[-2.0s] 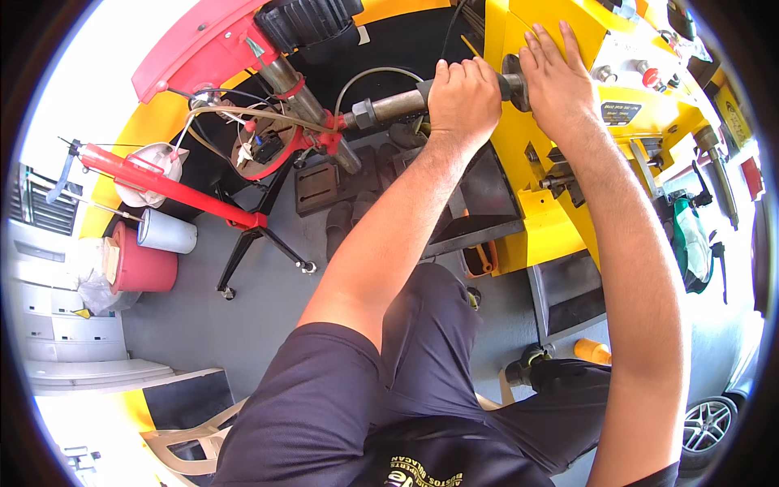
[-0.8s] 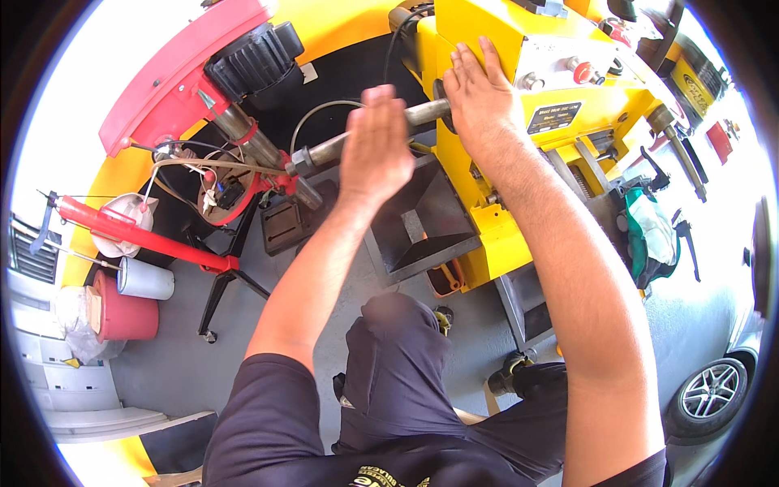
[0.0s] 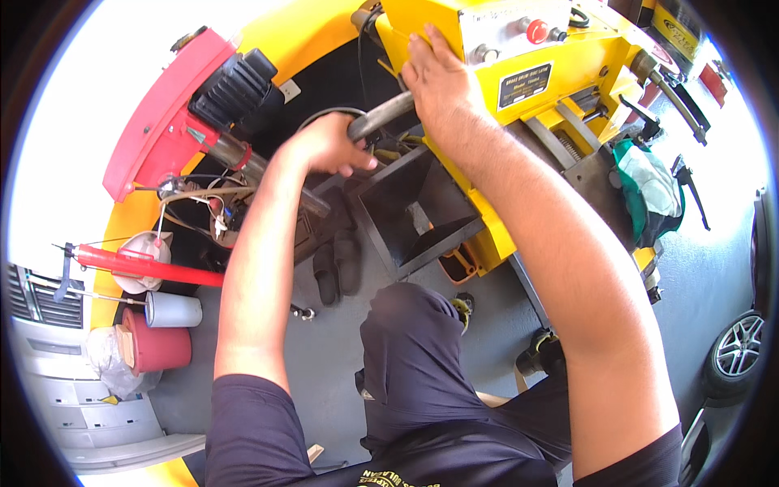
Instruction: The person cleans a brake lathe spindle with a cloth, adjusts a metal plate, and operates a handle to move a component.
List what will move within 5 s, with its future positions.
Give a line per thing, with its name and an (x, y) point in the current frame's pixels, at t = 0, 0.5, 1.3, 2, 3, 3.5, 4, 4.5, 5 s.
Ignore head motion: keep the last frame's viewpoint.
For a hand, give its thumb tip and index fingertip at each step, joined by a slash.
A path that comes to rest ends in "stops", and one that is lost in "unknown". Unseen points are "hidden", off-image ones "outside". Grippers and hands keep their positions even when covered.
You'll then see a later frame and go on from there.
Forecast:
dark abrasive cloth: (354, 133) (350, 145) (370, 138) (404, 110) (367, 119) (356, 145) (327, 162) (327, 157) (320, 162)
left hand: (374, 166)/(360, 150) (400, 134)/(381, 151) (408, 149)/(385, 144) (402, 135)/(385, 105) (380, 128)/(365, 111) (271, 174)/(270, 165) (301, 172)/(301, 159) (310, 183)/(300, 166) (311, 174)/(302, 166)

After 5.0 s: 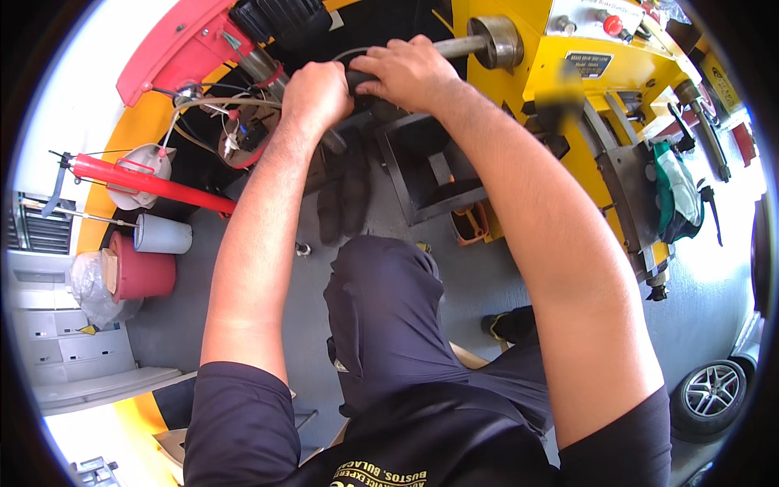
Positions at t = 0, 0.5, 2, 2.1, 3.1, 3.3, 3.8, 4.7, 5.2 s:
dark abrasive cloth: (359, 80) (370, 74) (381, 70) (381, 70) (383, 68) (383, 69) (380, 69) (368, 78) (409, 62)
left hand: (344, 92)/(336, 83) (348, 96)/(334, 74) (289, 49)/(304, 70) (291, 51)/(307, 72) (352, 110)/(344, 111) (349, 107)/(338, 107) (348, 100)/(322, 106) (291, 73)/(321, 88) (300, 74)/(327, 72)
right hand: (363, 88)/(356, 64) (379, 80)/(373, 58) (383, 79)/(382, 58) (383, 78)/(382, 58) (386, 79)/(383, 58) (385, 78)/(383, 57) (383, 78)/(382, 55) (377, 88)/(372, 65) (403, 75)/(399, 55)

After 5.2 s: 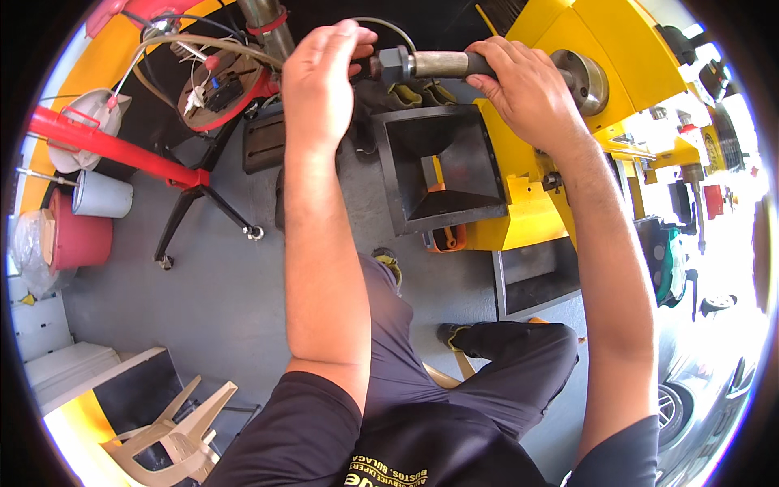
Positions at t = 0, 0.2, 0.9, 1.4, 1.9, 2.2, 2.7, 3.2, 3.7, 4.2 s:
dark abrasive cloth: (478, 65) (425, 61) (427, 66) (441, 64) (455, 62) (459, 62) (409, 66) (478, 60) (440, 58) hidden
left hand: (340, 28)/(373, 38) (321, 27)/(359, 44) (366, 43)/(370, 55) (380, 48)/(379, 42) (386, 50)/(385, 45) (387, 50)/(386, 45) (376, 49)/(375, 45) (386, 43)/(386, 41) stops
right hand: (465, 77)/(468, 50) (434, 72)/(434, 48) (440, 59)/(442, 43) (425, 58)/(428, 47) (442, 60)/(444, 43) (448, 55)/(451, 43) (423, 53)/(432, 43) (465, 70)/(467, 43) (449, 74)/(437, 39) (431, 64)/(423, 43)

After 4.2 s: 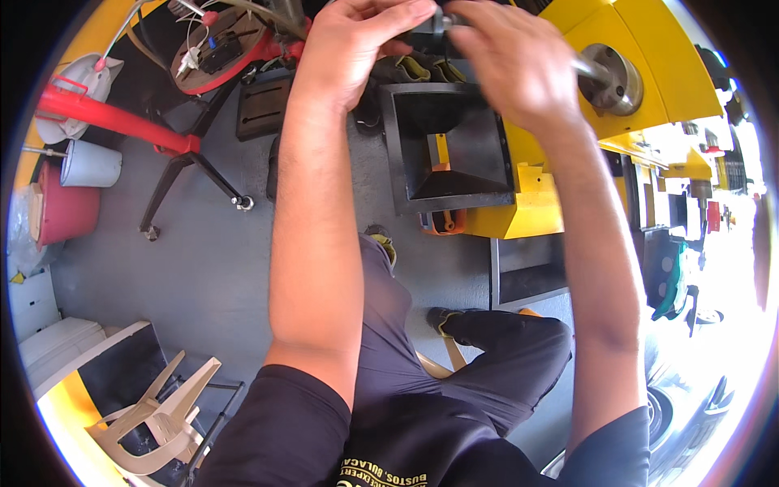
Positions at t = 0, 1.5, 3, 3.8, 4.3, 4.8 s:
steel hex nut: (428, 27) (402, 25) (413, 24) (424, 28) (414, 39) (419, 40)
left hand: (412, 5)/(413, 3) (393, 10)/(396, 6) (405, 11)/(406, 6) outside stops
right hand: (466, 33)/(459, 10) (482, 17)/(490, 25) (497, 28)/(501, 24) (487, 15)/(492, 15) (506, 20)/(508, 26) (482, 18)/(482, 8)

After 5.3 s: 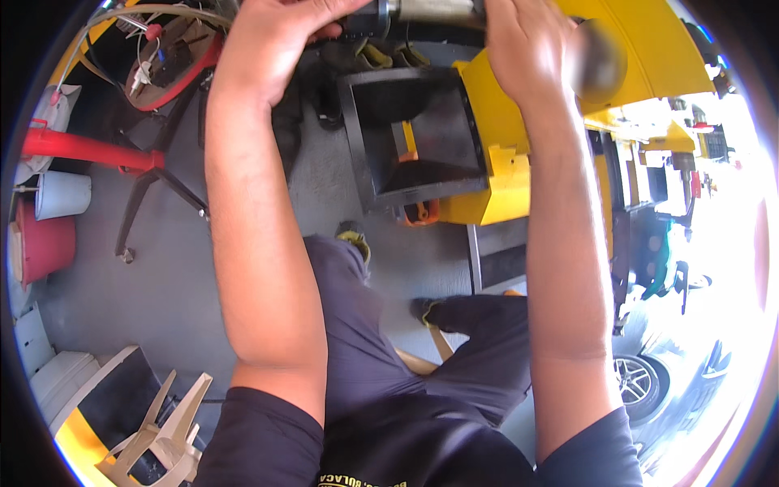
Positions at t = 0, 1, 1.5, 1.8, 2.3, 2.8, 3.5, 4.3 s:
dark abrasive cloth: hidden hidden hidden (479, 20) hidden hidden (441, 16) hidden
steel hex nut: (371, 18) (376, 18) (360, 10) (372, 9) (360, 10) (360, 8) (364, 4) hidden
left hand: outside outside outside outside outside outside outside (521, 16)/outside
right hand: outside/(474, 1) outside outside (471, 7)/outside (482, 6)/outside outside (437, 12)/outside (489, 309)/(482, 277)

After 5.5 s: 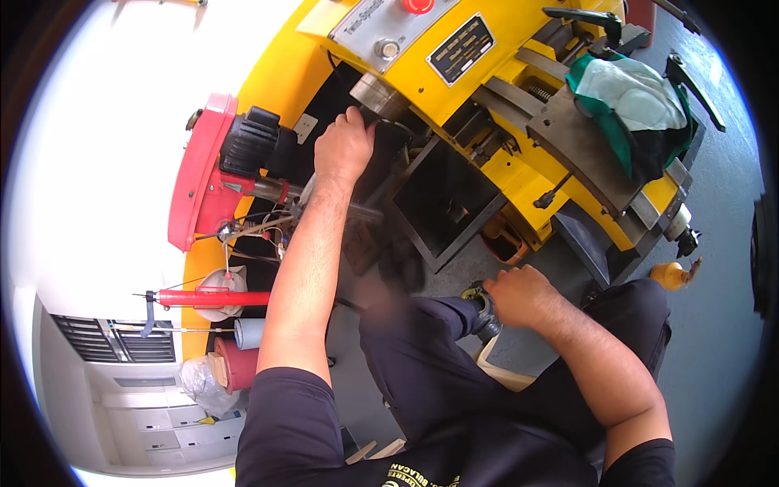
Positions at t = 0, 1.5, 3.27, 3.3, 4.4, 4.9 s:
dark abrasive cloth: (369, 118) (322, 136) (345, 150) (335, 161) (337, 148) hidden
left hand: (371, 127)/(349, 123) (326, 114)/(340, 163) (381, 174)/(333, 151) (374, 180)/(328, 159) (377, 164)/(320, 149) (383, 163)/(333, 136)
right hand: (503, 304)/(495, 290) (514, 292)/(511, 275) (528, 301)/(524, 284) (525, 302)/(520, 283) (523, 298)/(520, 280) (523, 296)/(521, 279)

